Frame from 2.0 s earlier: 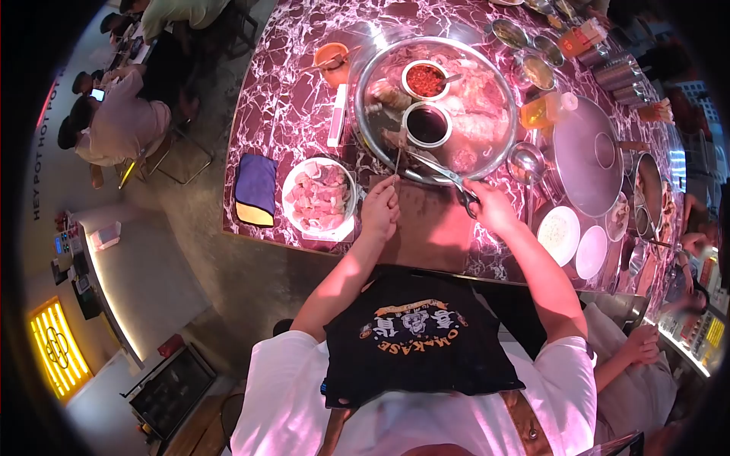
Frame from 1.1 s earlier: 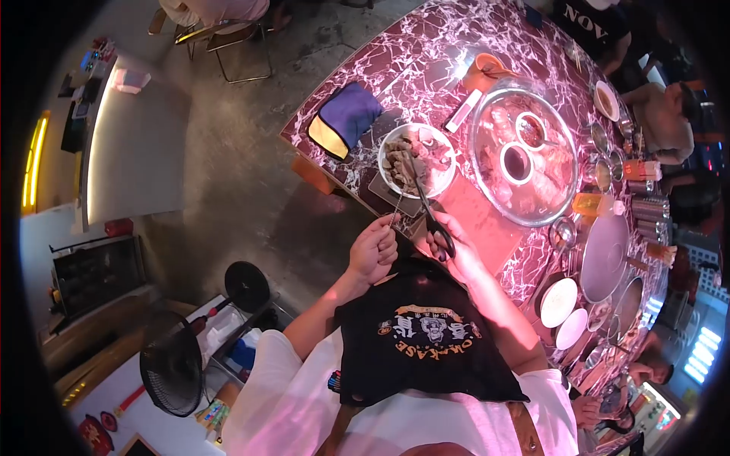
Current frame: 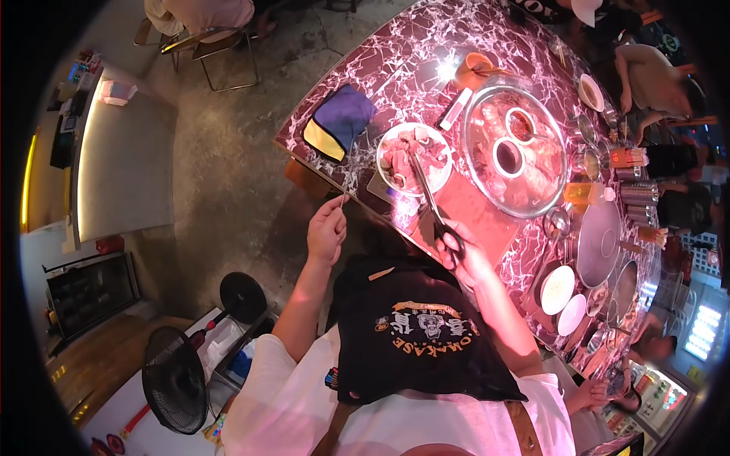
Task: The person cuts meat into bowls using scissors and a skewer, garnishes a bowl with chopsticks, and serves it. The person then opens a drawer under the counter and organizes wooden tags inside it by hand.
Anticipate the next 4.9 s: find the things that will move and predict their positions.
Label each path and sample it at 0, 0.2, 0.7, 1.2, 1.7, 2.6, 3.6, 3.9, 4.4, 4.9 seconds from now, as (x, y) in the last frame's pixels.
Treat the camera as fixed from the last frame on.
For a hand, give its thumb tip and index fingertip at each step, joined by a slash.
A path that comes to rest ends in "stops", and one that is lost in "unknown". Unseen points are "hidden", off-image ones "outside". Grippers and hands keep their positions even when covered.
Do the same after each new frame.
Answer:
black-handled scissors: (432, 206) (483, 234) (498, 235) stops
thin metal skewer: (352, 182) (426, 208) (456, 210) (480, 212) stops
white bowl of cut meat: (414, 158) (414, 158) (414, 158) (413, 160) (393, 152) (365, 149) (405, 151) (404, 153) (392, 154) (399, 160)
digital kitchen scale: (388, 186) (388, 186) (388, 186) (388, 186) (388, 186) (406, 188) hidden hidden hidden hidden
metal garnish utensil: hidden hidden hidden hidden hidden hidden hidden hidden (614, 161) (591, 138)
left hand: (341, 209)/(348, 199) (413, 218)/(417, 212) (446, 240)/(451, 230) (394, 186)/(394, 171) (372, 177)/(373, 163) (345, 175)/(351, 163) (360, 137)/(366, 129) (379, 174)/(386, 161) (381, 176)/(386, 166) (401, 185)/(400, 173)
right hand: (447, 235)/(441, 222) (487, 254)/(485, 238) (491, 257)/(502, 244) (412, 226)/(410, 207) (422, 197)/(425, 196) (414, 203)/(419, 205) (411, 246)/(407, 244) (445, 301)/(440, 301) (617, 166)/(621, 166) (595, 155)/(592, 144)

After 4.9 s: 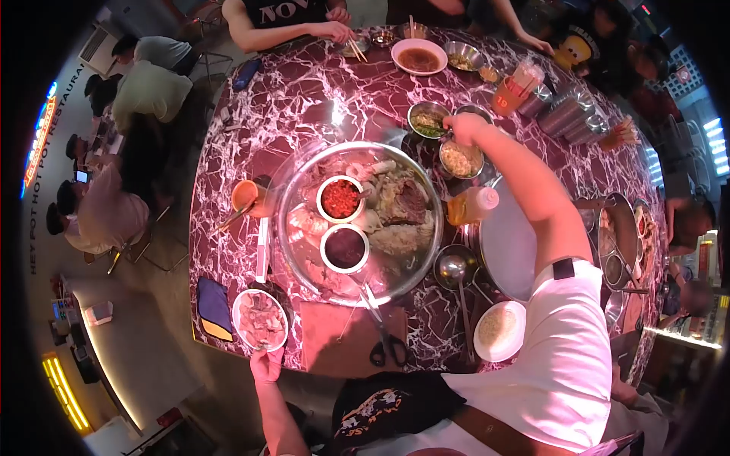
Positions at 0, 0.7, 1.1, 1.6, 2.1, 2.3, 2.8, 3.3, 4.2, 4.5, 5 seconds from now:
white bowl of cut meat: (260, 320) (261, 328) (298, 301) (389, 182) (402, 168) (407, 165) (415, 170) (416, 171) (411, 179) (413, 183) (406, 201)
metal garnish utensil: (439, 122) (455, 130) (447, 130) (452, 137) (454, 133) (452, 157) (488, 140) (494, 140) (479, 175) (496, 160) (481, 170)
left hand: (263, 349)/(264, 334) (265, 359)/(260, 339) (290, 340)/(287, 310) (373, 214)/(379, 205) (392, 194)/(388, 181) (397, 192)/(393, 178) (402, 197)/(400, 178) (405, 199)/(403, 182) (399, 207)/(396, 188) (398, 213)/(394, 191) (387, 234)/(384, 210)
right hand: (459, 138)/(447, 127) (465, 138)/(469, 133) (455, 137)/(459, 134) (467, 140)/(467, 138) (482, 144)/(479, 134) (474, 167)/(468, 153) (496, 148)/(498, 142) (506, 147)/(507, 143) (484, 180)/(479, 171) (505, 169)/(499, 159) (490, 176)/(493, 166)

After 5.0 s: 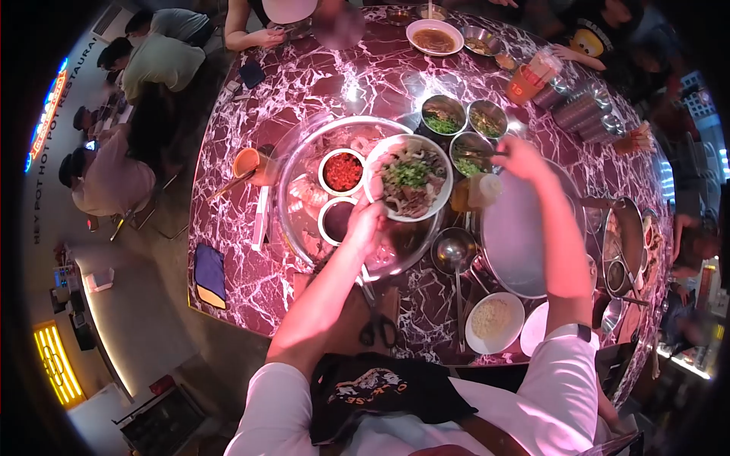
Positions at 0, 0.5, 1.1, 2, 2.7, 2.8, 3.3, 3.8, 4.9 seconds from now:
white bowl of cut meat: (408, 178) (299, 294) (249, 294) (256, 291) stops
squeeze bottle of amber oil: (476, 192) (477, 193) (417, 295) (267, 315) (444, 220) (463, 206) (466, 217) stops
long steel ladle: (459, 283) (459, 283) (459, 283) (459, 283) (459, 283) (459, 283) (451, 291) (439, 304) (383, 235)
left hand: (385, 210)/(384, 186) (294, 327)/(295, 295) (245, 324)/(244, 304) (246, 365)/(245, 358) (262, 367)/(261, 361) (265, 373)/(263, 367) (227, 344)/(226, 339) (206, 276)/(203, 272) (253, 323)/(251, 300)
right hand: (497, 161)/(501, 151) (458, 206)/(496, 200) (399, 304)/(433, 279) (271, 336)/(272, 314) (437, 226)/(459, 215) (454, 211)/(480, 205) (436, 319)/(446, 309) (414, 331)/(414, 327) (351, 240)/(351, 234)

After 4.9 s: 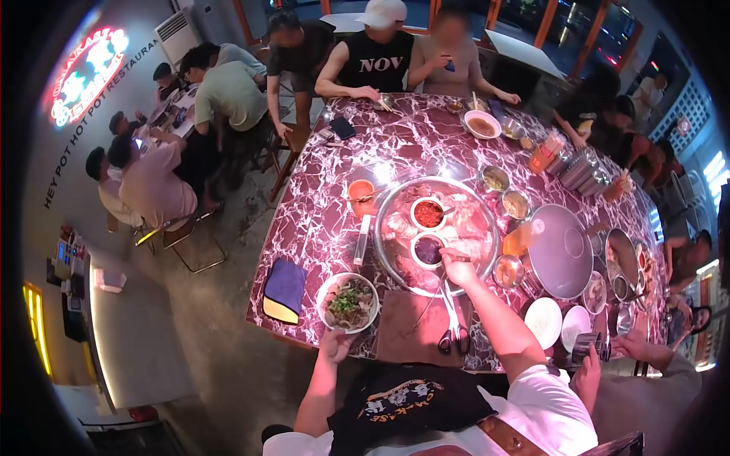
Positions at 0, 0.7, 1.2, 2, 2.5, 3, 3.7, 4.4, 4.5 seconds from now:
white bowl of cut meat: (348, 303) (393, 284) (414, 261) (423, 255) (403, 268) (390, 282) (416, 268) (420, 254) (424, 234)
long steel ladle: (462, 258) (474, 261) (479, 250) (475, 256) (463, 263) (467, 261) (471, 264) (512, 304) (510, 298)
left hand: (343, 330)/(338, 311) (380, 309)/(376, 288) (402, 285)/(398, 268) (410, 279)/(407, 262) (391, 294)/(384, 273) (380, 309)/(372, 286) (401, 292)/(397, 271) (405, 282)/(405, 260) (403, 260)/(405, 242)
right hand: (444, 257)/(441, 255) (471, 256)/(463, 254) (497, 249)/(486, 247) (492, 270)/(485, 261) (462, 260)/(457, 253) (458, 260)/(455, 257) (484, 271)/(477, 263) (510, 302)/(509, 292) (513, 307)/(513, 300)

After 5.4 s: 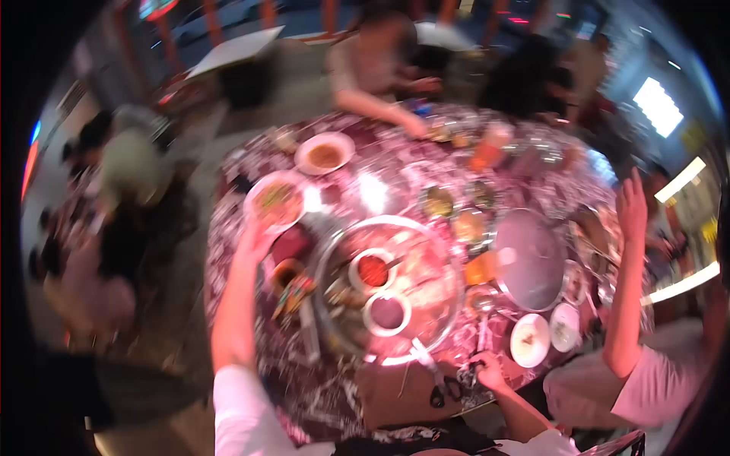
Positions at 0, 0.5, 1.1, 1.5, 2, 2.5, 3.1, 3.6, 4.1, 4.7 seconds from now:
left hand: (260, 219)/(269, 213) (276, 224)/(278, 217) (253, 370)/(252, 369) (280, 450)/(272, 449) (288, 434)/(287, 432) (292, 441)/(287, 446) (265, 442)/(262, 438) (279, 420)/(271, 412) (272, 432)/(270, 429) (274, 455)/(273, 454)
right hand: (479, 366)/(473, 361) (478, 369)/(474, 363) (412, 421)/(409, 411) (410, 419)/(406, 407) (440, 445)/(433, 442) (435, 442)/(430, 438) (413, 430)/(407, 426) (409, 418)/(407, 418) (401, 449)/(402, 444) outside

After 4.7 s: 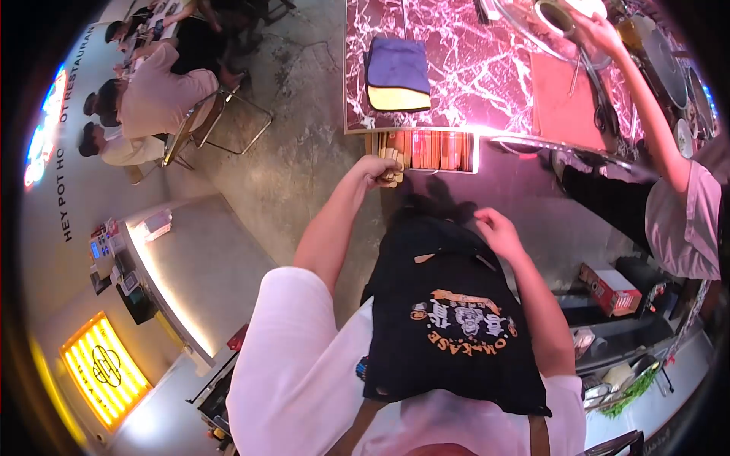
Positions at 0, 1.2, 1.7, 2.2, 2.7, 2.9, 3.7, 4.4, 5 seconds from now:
bunch of labeled wooden tags: (391, 165) (391, 177) (393, 179) (390, 182) (395, 180) (392, 171) (395, 172) (391, 186) (389, 189)
left hand: (400, 166)/(398, 167) (392, 204)/(396, 203) (385, 202)/(395, 204) (382, 202)/(393, 210) (384, 204)/(393, 209) (379, 169)/(389, 176) (387, 183)/(393, 191) (365, 199)/(371, 203) (368, 204)/(371, 204)
right hand: (479, 222)/(478, 215) (393, 185)/(393, 190) (404, 189)/(401, 189) (393, 189)/(392, 183) (401, 190)/(400, 183) (396, 176)/(396, 176) (402, 178)/(397, 183) (415, 195)/(407, 200) (407, 206)/(403, 210)

